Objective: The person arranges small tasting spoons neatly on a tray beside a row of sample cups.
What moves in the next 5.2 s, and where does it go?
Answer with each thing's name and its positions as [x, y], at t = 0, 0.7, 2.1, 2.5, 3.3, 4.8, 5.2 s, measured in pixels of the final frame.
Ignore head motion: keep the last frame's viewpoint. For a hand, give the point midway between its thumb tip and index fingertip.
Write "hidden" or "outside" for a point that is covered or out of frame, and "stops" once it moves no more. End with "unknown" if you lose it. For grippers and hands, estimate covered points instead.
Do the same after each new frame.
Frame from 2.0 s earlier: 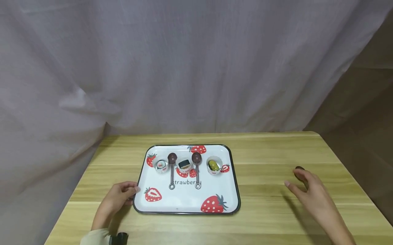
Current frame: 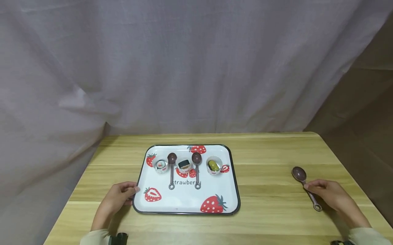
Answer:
brown plastic tasting spoon: [306, 186] [305, 186] [278, 171] [268, 169] [250, 165] [224, 169] [222, 169]
right hand: [311, 184] [309, 185] [283, 174] [274, 171] [256, 167] [230, 170] [228, 169]

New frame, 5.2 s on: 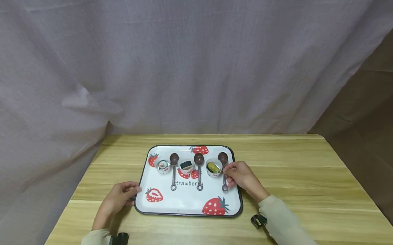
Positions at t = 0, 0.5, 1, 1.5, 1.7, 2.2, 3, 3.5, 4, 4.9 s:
right hand: [231, 171] [230, 170] [229, 169] [231, 169] [232, 169] [232, 169] [232, 172] [242, 174] [254, 176] unknown

